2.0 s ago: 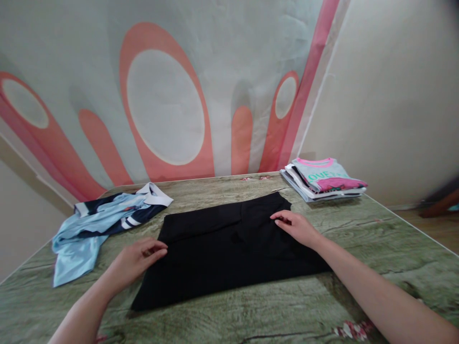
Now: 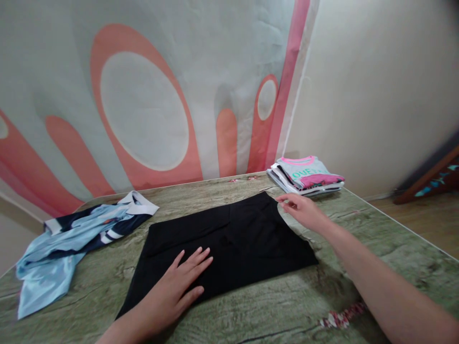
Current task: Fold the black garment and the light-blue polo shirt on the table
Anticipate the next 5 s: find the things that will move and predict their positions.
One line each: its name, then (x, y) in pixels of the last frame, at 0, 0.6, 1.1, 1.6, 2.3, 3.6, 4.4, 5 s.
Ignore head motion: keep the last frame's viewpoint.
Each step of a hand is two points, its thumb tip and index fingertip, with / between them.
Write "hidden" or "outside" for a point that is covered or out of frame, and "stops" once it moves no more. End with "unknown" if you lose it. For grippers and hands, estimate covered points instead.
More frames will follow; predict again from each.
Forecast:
left hand: (201, 288)/(214, 260) (263, 215)/(255, 211) (260, 210)/(259, 206) (254, 208)/(253, 208) (255, 210)/(254, 211) (261, 222)/(262, 218) (230, 239)/(231, 236) (234, 231)/(228, 243)
right hand: (281, 205)/(276, 202) (289, 241)/(283, 229) (294, 247)/(283, 229) (292, 241)/(297, 241) (268, 234)/(268, 237) (268, 226)/(267, 207) (275, 231)/(275, 229) (273, 216)/(270, 217)

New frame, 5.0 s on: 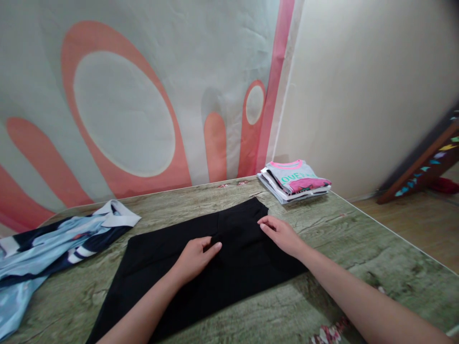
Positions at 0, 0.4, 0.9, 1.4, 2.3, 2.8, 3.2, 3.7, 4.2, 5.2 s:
left hand: (222, 244)/(215, 257) (223, 258)/(214, 260) (221, 250)/(213, 257) (223, 251)/(214, 256) (221, 250)/(214, 253) (219, 250)/(215, 252) (218, 246)/(219, 246) (220, 247)/(220, 240) (209, 254)/(218, 256) (219, 253)/(220, 247)
right hand: (263, 225)/(259, 226) (261, 235)/(256, 227) (263, 234)/(257, 224) (255, 228)/(259, 232) (258, 228)/(249, 214) (261, 230)/(260, 230) (259, 232)/(262, 232) (267, 249)/(261, 236) (276, 248)/(273, 250) (275, 265)/(272, 279)

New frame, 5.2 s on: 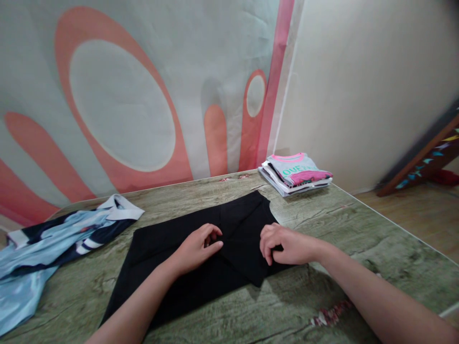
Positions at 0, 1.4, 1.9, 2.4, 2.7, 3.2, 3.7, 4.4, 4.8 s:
left hand: (222, 243)/(223, 238) (218, 235)/(219, 234) (221, 243)/(223, 237) (215, 257)/(225, 238) (210, 251)/(220, 246) (216, 253)/(223, 246) (220, 255)/(222, 248) (220, 251)/(224, 246) (212, 254)/(225, 251)
right hand: (275, 254)/(273, 266) (284, 249)/(271, 252) (284, 244)/(271, 243) (282, 239)/(270, 238) (278, 233)/(271, 232) (275, 231)/(266, 229) (272, 227)/(267, 226) (273, 241)/(264, 245) (277, 235)/(271, 242)

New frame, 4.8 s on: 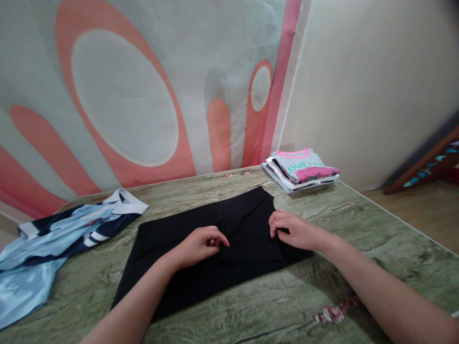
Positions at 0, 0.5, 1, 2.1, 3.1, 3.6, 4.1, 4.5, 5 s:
left hand: (215, 249)/(228, 247) (230, 255)/(236, 252) (244, 259)/(247, 232) (222, 243)/(221, 241) (216, 232)/(225, 226) (216, 236)/(229, 231) (221, 238)/(228, 228) (222, 240)/(228, 229) (224, 234)/(228, 228)
right hand: (282, 231)/(275, 238) (271, 251)/(264, 251) (253, 252)/(244, 227) (267, 231)/(264, 227) (268, 225)/(263, 226) (240, 203)/(238, 199) (254, 204)/(252, 203) (259, 216)/(250, 203) (270, 218)/(256, 213)

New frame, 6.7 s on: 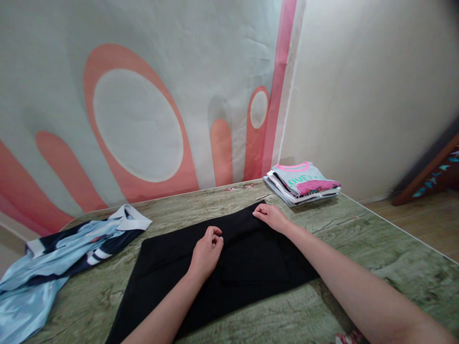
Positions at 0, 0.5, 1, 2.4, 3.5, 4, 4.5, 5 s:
left hand: (221, 238)/(222, 236) (229, 242)/(233, 232) (234, 253)/(241, 240) (236, 265)/(235, 263) (234, 264)/(227, 271) (234, 260)/(227, 268) (233, 252)/(235, 254) (247, 280)/(253, 259)
right hand: (255, 213)/(256, 216) (256, 210)/(255, 213) (248, 227)/(249, 228) (272, 247)/(269, 246) (275, 247)/(282, 250) (273, 242)/(282, 248) (271, 234)/(275, 239) (265, 249)/(256, 246)

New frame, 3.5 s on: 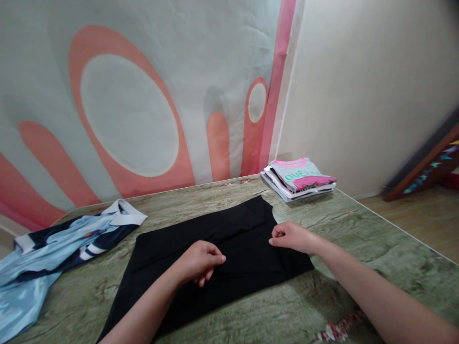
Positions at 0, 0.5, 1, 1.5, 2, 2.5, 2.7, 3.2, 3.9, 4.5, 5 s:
left hand: (229, 258)/(222, 265) (229, 255)/(222, 263) (227, 247)/(230, 249) (242, 274)/(248, 253) (221, 238)/(217, 237) (220, 245)/(218, 240) (223, 238)/(219, 241) (217, 234)/(218, 241) (219, 249)/(216, 260) (220, 242)/(220, 239) (220, 230)/(217, 227)
right hand: (270, 242)/(276, 244) (268, 237)/(277, 243) (266, 229)/(270, 234) (260, 244)/(251, 241) (255, 216)/(255, 217) (258, 218)/(261, 224) (256, 218)/(263, 226) (258, 219)/(264, 224) (266, 224)/(275, 233) (257, 219)/(260, 222) (258, 215)/(260, 216)

